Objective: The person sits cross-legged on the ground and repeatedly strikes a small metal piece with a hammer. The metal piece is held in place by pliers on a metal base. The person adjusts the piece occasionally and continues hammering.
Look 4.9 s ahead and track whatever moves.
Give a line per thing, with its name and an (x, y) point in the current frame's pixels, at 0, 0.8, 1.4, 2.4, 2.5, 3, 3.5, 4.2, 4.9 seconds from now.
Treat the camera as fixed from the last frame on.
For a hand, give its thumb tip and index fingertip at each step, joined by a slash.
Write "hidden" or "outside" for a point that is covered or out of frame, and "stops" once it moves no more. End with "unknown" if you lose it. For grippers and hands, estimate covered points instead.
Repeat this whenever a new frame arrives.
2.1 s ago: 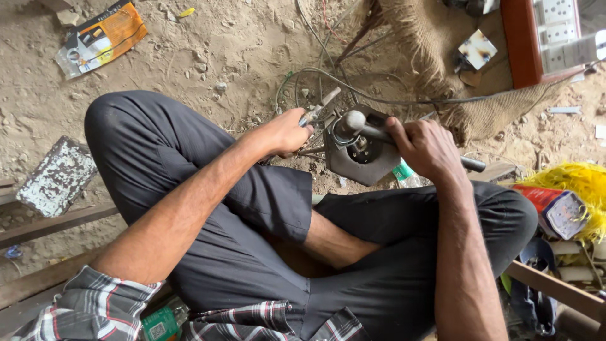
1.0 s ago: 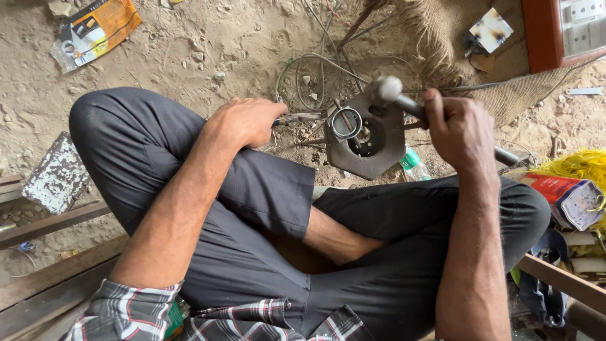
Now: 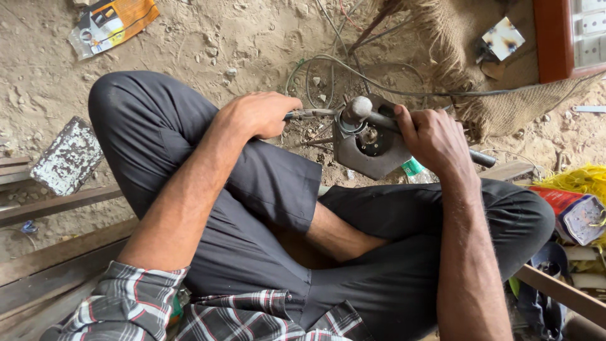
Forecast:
ball-peen hammer: (382, 120) (402, 106) (425, 88) (415, 97) (417, 93) (403, 102) (392, 106) (380, 122) (374, 126)
pliers: (297, 114) (305, 93) (309, 83) (312, 82) (313, 84) (304, 89) (291, 96) (300, 106) (312, 96)
metal ring piece with square plate: (349, 121) (361, 93) (365, 95) (369, 95) (372, 97) (365, 109) (361, 103) (361, 103) (354, 111)
left hand: (273, 123)/(292, 115) (284, 101)/(288, 100) (288, 65)/(287, 78) (291, 72)/(294, 76) (294, 74)/(298, 76) (285, 77)/(288, 84) (280, 111)/(282, 103) (289, 125)/(293, 132) (299, 104)/(303, 109)
right hand: (397, 109)/(407, 131) (424, 92)/(428, 123) (440, 90)/(439, 120) (426, 93)/(427, 109) (427, 93)/(432, 111) (417, 99)/(421, 117) (409, 104)/(418, 130) (394, 120)/(400, 125) (392, 118)/(405, 126)

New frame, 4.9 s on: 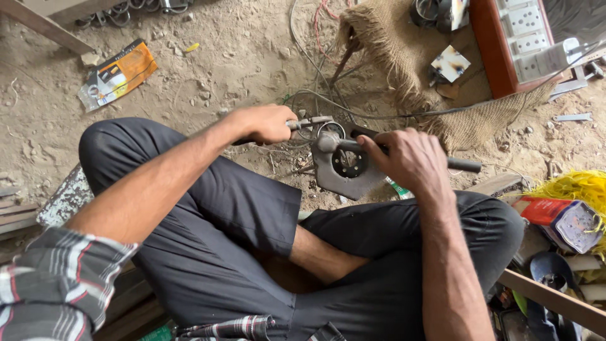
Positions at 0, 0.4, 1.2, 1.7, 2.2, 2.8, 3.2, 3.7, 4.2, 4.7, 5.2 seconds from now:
ball-peen hammer: (350, 146) (403, 111) (354, 138) (391, 114) (353, 139) (364, 130) (362, 125) (367, 138) (390, 129) (387, 129) (362, 144)
pliers: (296, 124) (308, 119) (298, 126) (307, 121) (300, 119) (290, 126) (295, 130) (295, 125) (297, 132) (295, 130) (290, 123)
metal ring piece with square plate: (330, 134) (345, 126) (329, 138) (338, 124) (330, 127) (327, 138) (327, 143) (323, 139) (320, 148) (314, 150) (301, 149)
left hand: (285, 132)/(290, 136) (293, 131)/(304, 130) (279, 138)/(290, 138) (295, 133)/(307, 131) (282, 134)/(300, 129) (269, 137)/(286, 132) (278, 138)/(288, 136) (274, 133)/(290, 128) (271, 138)/(284, 141) (270, 135)/(278, 139) (265, 122)/(275, 126)
right hand: (364, 138)/(380, 144) (419, 103)/(417, 144) (364, 134)/(373, 147) (405, 110)/(409, 142) (365, 131)/(376, 143) (369, 129)/(375, 141) (371, 123)/(385, 142) (374, 133)/(383, 148) (397, 122)/(401, 137) (403, 118)/(402, 142) (376, 130)/(388, 151)

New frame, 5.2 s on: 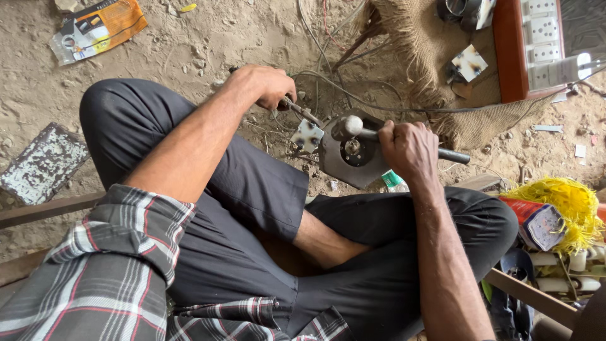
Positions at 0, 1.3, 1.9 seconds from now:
ball-peen hammer: (371, 135) (390, 117) (388, 117)
pliers: (294, 107) (296, 89) (310, 106)
metal ring piece with square plate: (308, 135) (322, 111) (340, 114)
left hand: (268, 104)/(277, 109) (270, 97)/(288, 98) (287, 120)/(286, 125)
right hand: (388, 123)/(397, 145) (413, 111)/(409, 140) (412, 105)/(412, 136)

